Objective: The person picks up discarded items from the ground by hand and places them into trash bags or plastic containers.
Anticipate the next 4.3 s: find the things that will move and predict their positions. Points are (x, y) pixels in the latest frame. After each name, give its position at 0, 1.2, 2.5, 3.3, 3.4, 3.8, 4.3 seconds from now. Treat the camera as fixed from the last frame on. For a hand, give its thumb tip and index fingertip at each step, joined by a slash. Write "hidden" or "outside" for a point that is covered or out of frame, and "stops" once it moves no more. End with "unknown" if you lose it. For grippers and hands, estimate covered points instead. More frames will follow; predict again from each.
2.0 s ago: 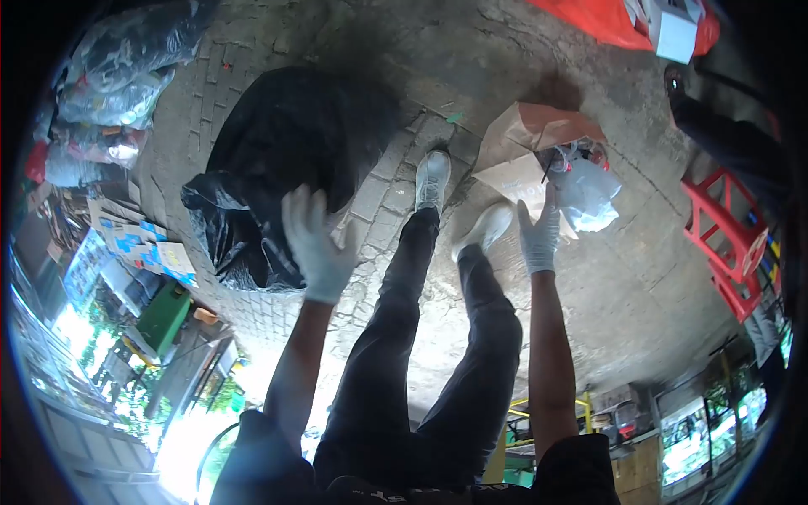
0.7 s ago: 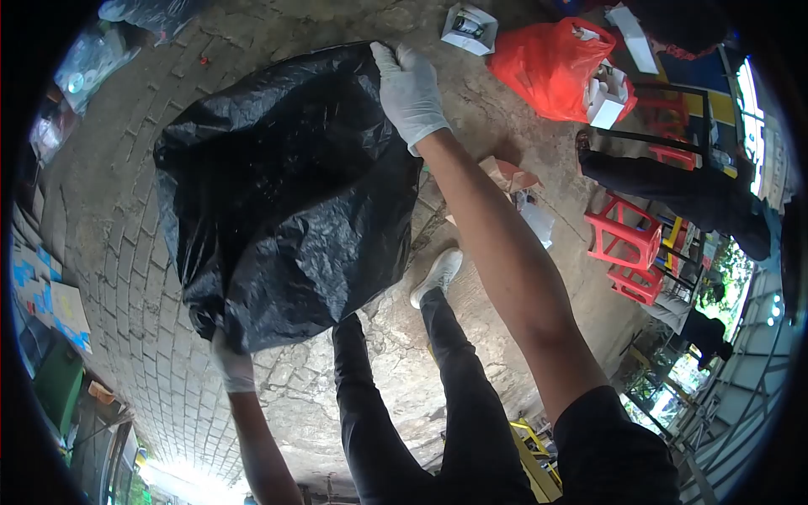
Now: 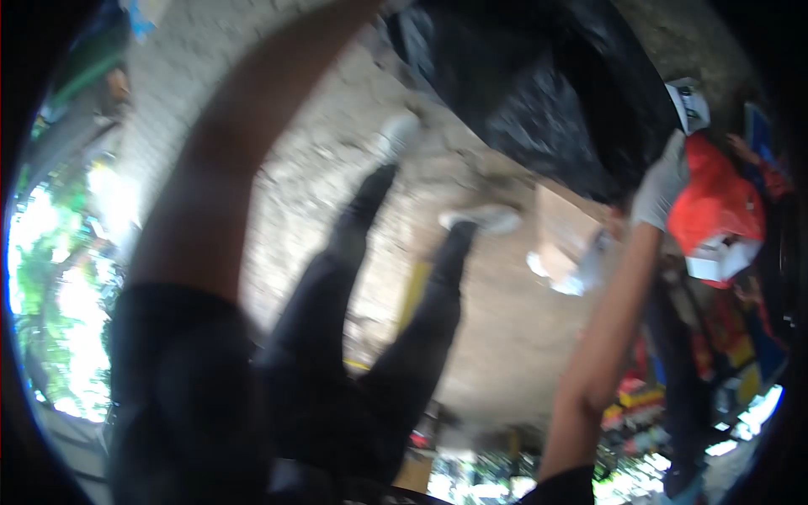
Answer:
large black trash bag: hidden (730, 195) (661, 312) hidden hidden hidden hidden

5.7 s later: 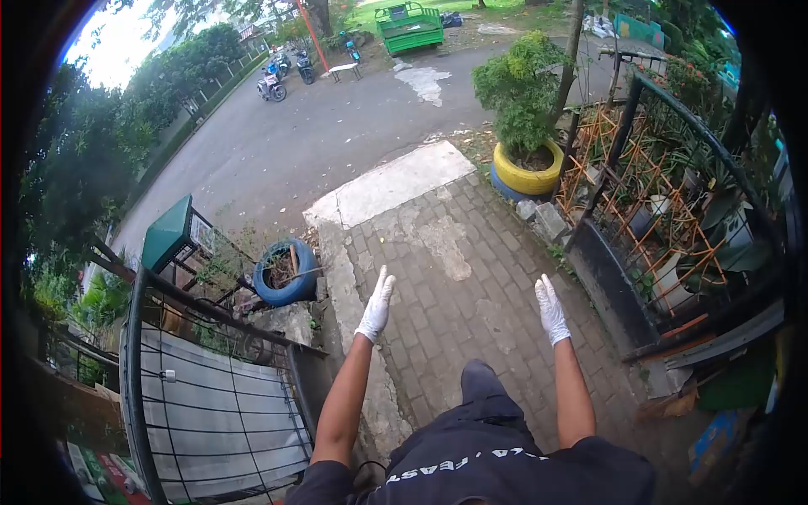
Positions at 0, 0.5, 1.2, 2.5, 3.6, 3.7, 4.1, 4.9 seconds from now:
left hand: (389, 284)/(382, 269) (361, 157)/(355, 161) (404, 75)/(405, 77) (438, 38)/(443, 38) (452, 17)/(452, 19) (455, 17)/(456, 19) (445, 10)/(445, 13) (456, 8)/(457, 10)
right hand: (538, 286)/(543, 273) (460, 128)/(469, 128) (442, 78)/(450, 80) (463, 40)/(465, 43) (478, 22)/(480, 23) (476, 20)/(480, 21) (461, 10)/(463, 11) (474, 10)/(476, 12)

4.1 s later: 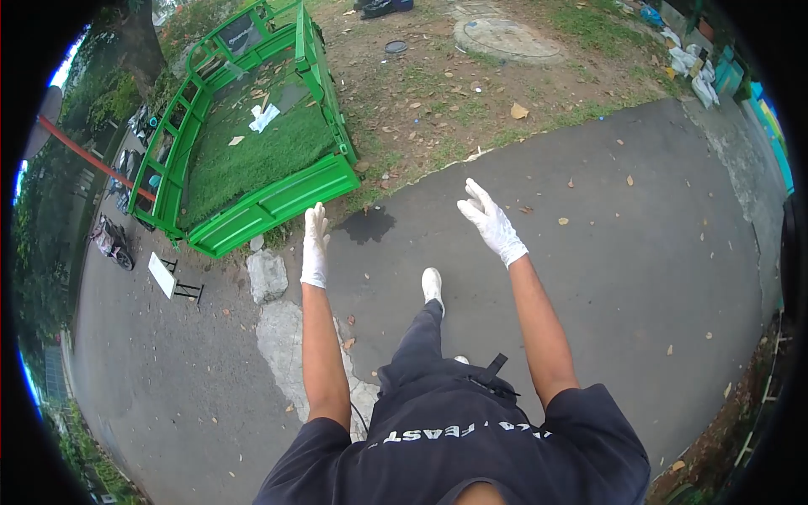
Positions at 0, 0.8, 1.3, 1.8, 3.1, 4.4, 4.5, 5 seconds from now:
left hand: (310, 211)/(320, 202) (407, 23)/(408, 28) (349, 5)/(347, 12) outside (368, 5)/(365, 8) (387, 48)/(383, 51) (388, 46)/(383, 49) (385, 33)/(382, 35)
right hand: (463, 205)/(473, 183) (498, 39)/(505, 46) outside outside outside (401, 41)/(408, 43) (401, 41)/(407, 43) (403, 34)/(406, 36)

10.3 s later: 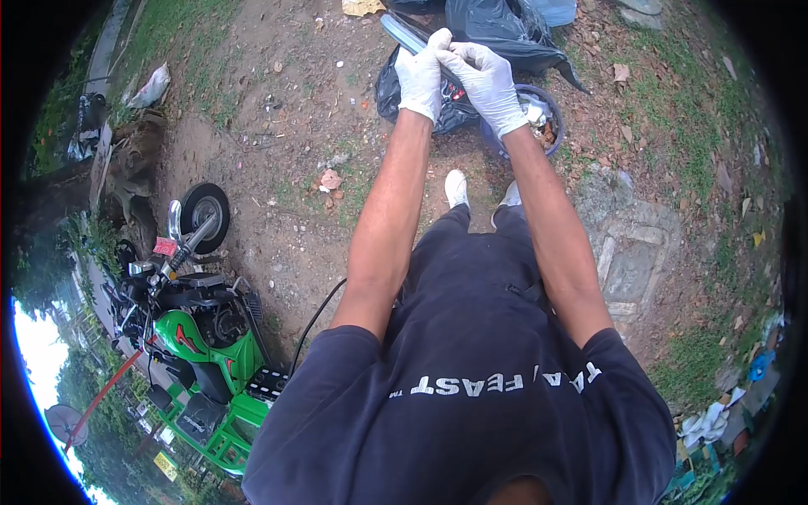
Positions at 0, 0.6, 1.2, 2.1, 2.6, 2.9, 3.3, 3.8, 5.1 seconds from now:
round black lid with metal rim: (423, 48) (425, 60) (460, 91) (554, 121) (543, 117) (538, 115) stops
left hand: (445, 35)/(435, 37) (404, 72)/(396, 54) (451, 109)/(441, 84) (515, 110)/(523, 97) (515, 120)/(518, 101) (511, 111)/(504, 105) (509, 104)/(502, 99) (509, 102)/(502, 97) (514, 90)/(505, 90)
right hand: (446, 55)/(446, 52) (568, 112)/(569, 117) (580, 162)/(584, 160) (608, 124)/(580, 121) (567, 126)/(571, 118) (565, 118)/(572, 111) (567, 118)/(573, 116) (561, 134)/(567, 135) (560, 114)/(564, 120)

